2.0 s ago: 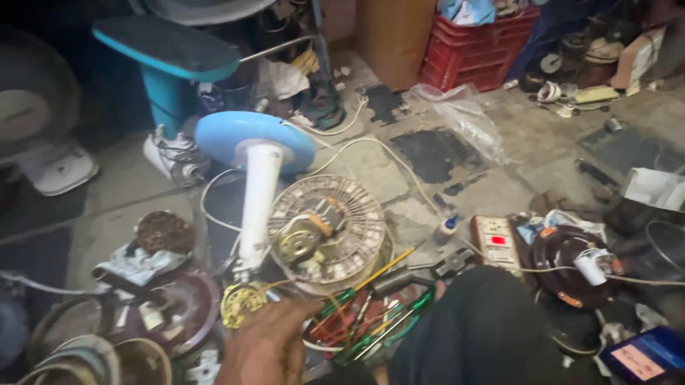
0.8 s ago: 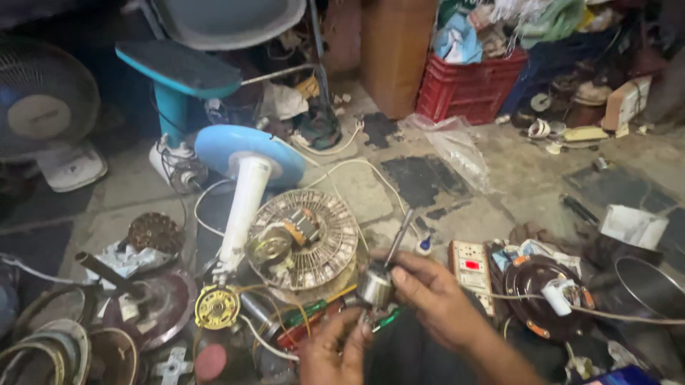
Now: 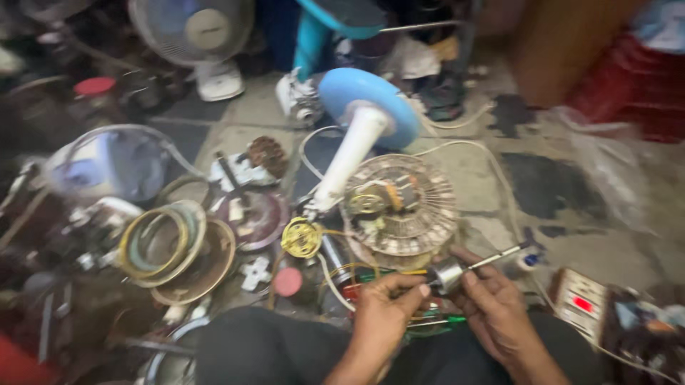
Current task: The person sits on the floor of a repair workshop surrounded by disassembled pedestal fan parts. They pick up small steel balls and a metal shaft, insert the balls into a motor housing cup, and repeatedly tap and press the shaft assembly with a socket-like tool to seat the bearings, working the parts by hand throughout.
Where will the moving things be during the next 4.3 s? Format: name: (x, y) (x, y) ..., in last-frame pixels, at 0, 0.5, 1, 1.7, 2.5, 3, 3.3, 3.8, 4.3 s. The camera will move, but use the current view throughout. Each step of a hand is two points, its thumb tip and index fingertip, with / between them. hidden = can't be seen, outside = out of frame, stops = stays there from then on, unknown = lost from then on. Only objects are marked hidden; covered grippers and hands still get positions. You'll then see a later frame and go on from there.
metal fan rotor with shaft: (446, 275) (444, 235) (442, 233) (456, 228) stops
small grimy jar: (290, 294) hidden hidden (407, 348) (406, 294) (388, 310) (372, 310) (396, 313) (397, 350)
red jar lid: (287, 281) hidden hidden (377, 345) (361, 331) (366, 354) (369, 369) outside outside
handful of round steel bushings: hidden hidden hidden hidden (400, 291) (383, 292) (374, 293) (359, 295) (366, 288)
left hand: (425, 289)/(428, 283) (297, 297)/(285, 268) (308, 297)/(291, 273) (381, 346)/(376, 311) (364, 325)/(352, 309) (342, 291)/(362, 288) (356, 283)/(366, 285) (342, 277)/(358, 264) (345, 271)/(367, 249)
right hand: (470, 274)/(452, 250) (451, 214)/(448, 230) (454, 216)/(454, 226) (407, 373)/(398, 318) (391, 315)/(408, 285) (403, 338)/(394, 289) (391, 321)/(388, 289) (392, 337)/(403, 297) (398, 372)/(400, 324)

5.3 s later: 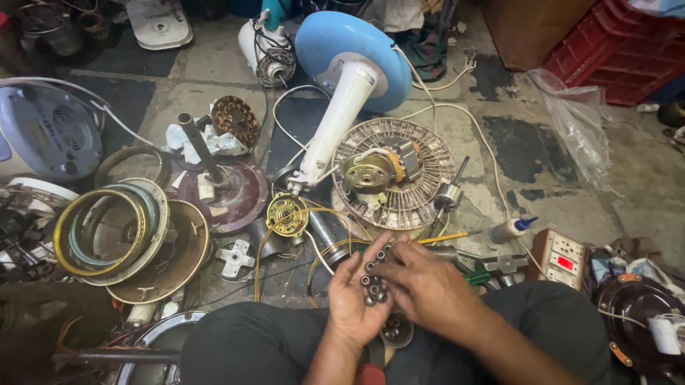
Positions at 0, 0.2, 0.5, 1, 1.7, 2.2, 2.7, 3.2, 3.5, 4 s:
metal fan rotor with shaft: (448, 195) (448, 195) (448, 195) (448, 195) (440, 267) (371, 270) (386, 282) (387, 281) (370, 271) (341, 257)
handful of round steel bushings: (375, 283) (375, 284) (375, 270) (375, 286) (396, 310) (355, 310) (365, 321) (368, 319) (357, 312) (344, 296)
single round steel bushing: hidden hidden hidden hidden hidden (454, 269) (422, 285) (416, 283) hidden hidden
left hand: (357, 255)/(390, 236) (356, 251)/(392, 230) (356, 255)/(389, 231) (357, 249)/(375, 263) (406, 275)/(418, 273) (344, 272)/(358, 282) (364, 282)/(380, 290) (365, 281)/(380, 292) (347, 271)/(360, 282) (317, 259)/(344, 267)
right hand: (391, 290)/(375, 271) (390, 288)/(377, 267) (381, 320)/(365, 293) (460, 218)/(449, 229) (462, 291)/(456, 293) (451, 277)/(445, 259) (422, 297)/(415, 274) (417, 290)/(409, 277) (438, 270)/(432, 264) (426, 235)/(427, 218)

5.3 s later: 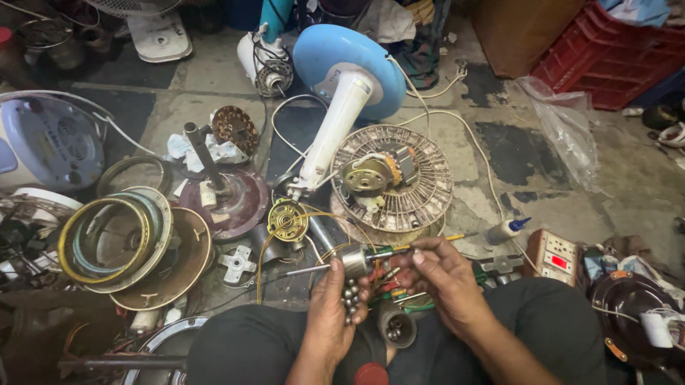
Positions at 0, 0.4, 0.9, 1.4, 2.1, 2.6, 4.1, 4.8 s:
metal fan rotor with shaft: (354, 263) (371, 270) (355, 262) (346, 256) (308, 251) (339, 268) (353, 269) (339, 261)
handful of round steel bushings: (351, 299) (360, 303) (350, 298) (350, 292) (395, 294) (411, 297) (406, 302) (394, 277)
left hand: (333, 261)/(355, 271) (354, 269)/(371, 278) (335, 261)/(356, 269) (326, 260)/(354, 259) (286, 250)/(312, 237) (322, 251)/(341, 251) (345, 256)/(355, 254) (315, 246)/(345, 248)
right hand: (420, 258)/(413, 248) (401, 279)/(394, 261) (420, 259)/(417, 248) (408, 256)/(391, 258) (399, 274)/(379, 257) (408, 271)/(393, 264) (386, 280)/(378, 279) (371, 277)/(368, 257)

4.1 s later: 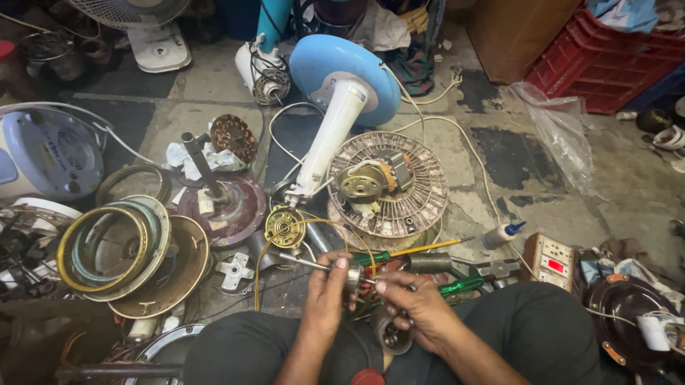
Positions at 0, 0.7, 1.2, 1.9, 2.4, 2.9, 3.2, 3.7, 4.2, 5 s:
metal fan rotor with shaft: (349, 275) (336, 267) (334, 267) (335, 267) (312, 267) (321, 269) (338, 264) (346, 267) (345, 266) (356, 271)
handful of round steel bushings: (402, 307) (390, 282) (385, 276) (387, 278) (450, 229) (455, 238) (435, 259) (416, 276) (413, 283) (405, 277)
left hand: (342, 262)/(351, 260) (312, 252)/(342, 254) (313, 252)/(341, 253) (313, 252)/(344, 256) (290, 254)/(314, 256) (302, 255)/(326, 259) (318, 257)/(343, 260) (335, 260)/(348, 251) (338, 262)/(347, 249) (346, 265)/(356, 255)
right hand: (382, 286)/(375, 284) (367, 283)/(365, 263) (353, 277)/(352, 259) (356, 275)/(356, 259) (423, 224)/(427, 215) (447, 218)/(437, 207) (437, 237)/(417, 232) (406, 254)/(389, 248) (395, 265)/(382, 260) (384, 273)/(378, 267)

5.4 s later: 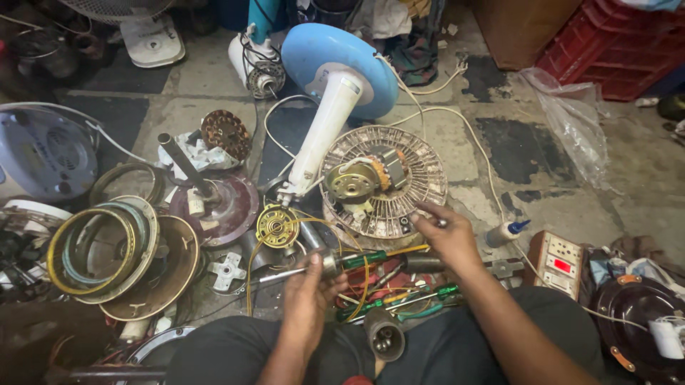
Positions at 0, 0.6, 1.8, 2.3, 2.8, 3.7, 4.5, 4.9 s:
metal fan rotor with shaft: (326, 265) (332, 265) (335, 266) (327, 268) (332, 266) (331, 266) (348, 269) (348, 269)
handful of round steel bushings: (440, 222) (432, 266) hidden (449, 249) (427, 263) (445, 237) (400, 293) (396, 293)
left hand: (314, 259)/(325, 253) (322, 260)/(334, 253) (322, 261)/(334, 253) (311, 257)/(327, 254) (316, 259)/(333, 249) (315, 260)/(333, 252) (333, 262)/(348, 253) (330, 262)/(347, 253)
right hand: (418, 216)/(420, 203) (430, 233)/(413, 237) (394, 257)/(393, 253) (456, 230)/(437, 219) (428, 238)/(410, 234) (437, 206)/(429, 207) (384, 268)/(375, 270) (379, 271)/(371, 266)

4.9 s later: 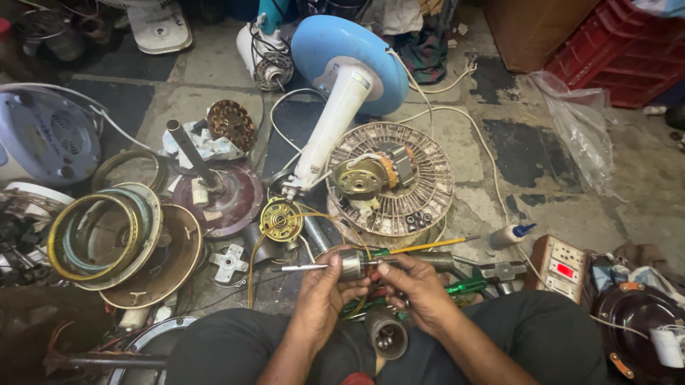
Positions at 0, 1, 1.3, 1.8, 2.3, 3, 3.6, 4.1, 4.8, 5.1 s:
metal fan rotor with shaft: (351, 265) (351, 267) (339, 261) (330, 262) (332, 264) (336, 267) (351, 269) (352, 268) (359, 273) (360, 274)
handful of round steel bushings: (398, 292) (399, 275) (439, 260) (500, 238) (554, 218) (427, 280) (425, 292) (419, 291) hidden hidden
left hand: (334, 258)/(351, 250) (331, 257)/(359, 263) (318, 252)/(347, 254) (312, 256)/(331, 258) (337, 229)/(350, 230) (317, 258)/(335, 255) (336, 264)/(350, 251) (339, 264)/(353, 252) (343, 268)/(361, 257) (343, 268)/(362, 258)
right hand: (383, 268)/(374, 263) (376, 270)/(374, 262) (405, 248)/(403, 238) (450, 206)/(445, 210) (558, 184)/(546, 189) (427, 254)/(411, 250) (410, 265)/(395, 257) (401, 270)/(387, 262) (385, 281)/(379, 267) (384, 281)/(380, 267)

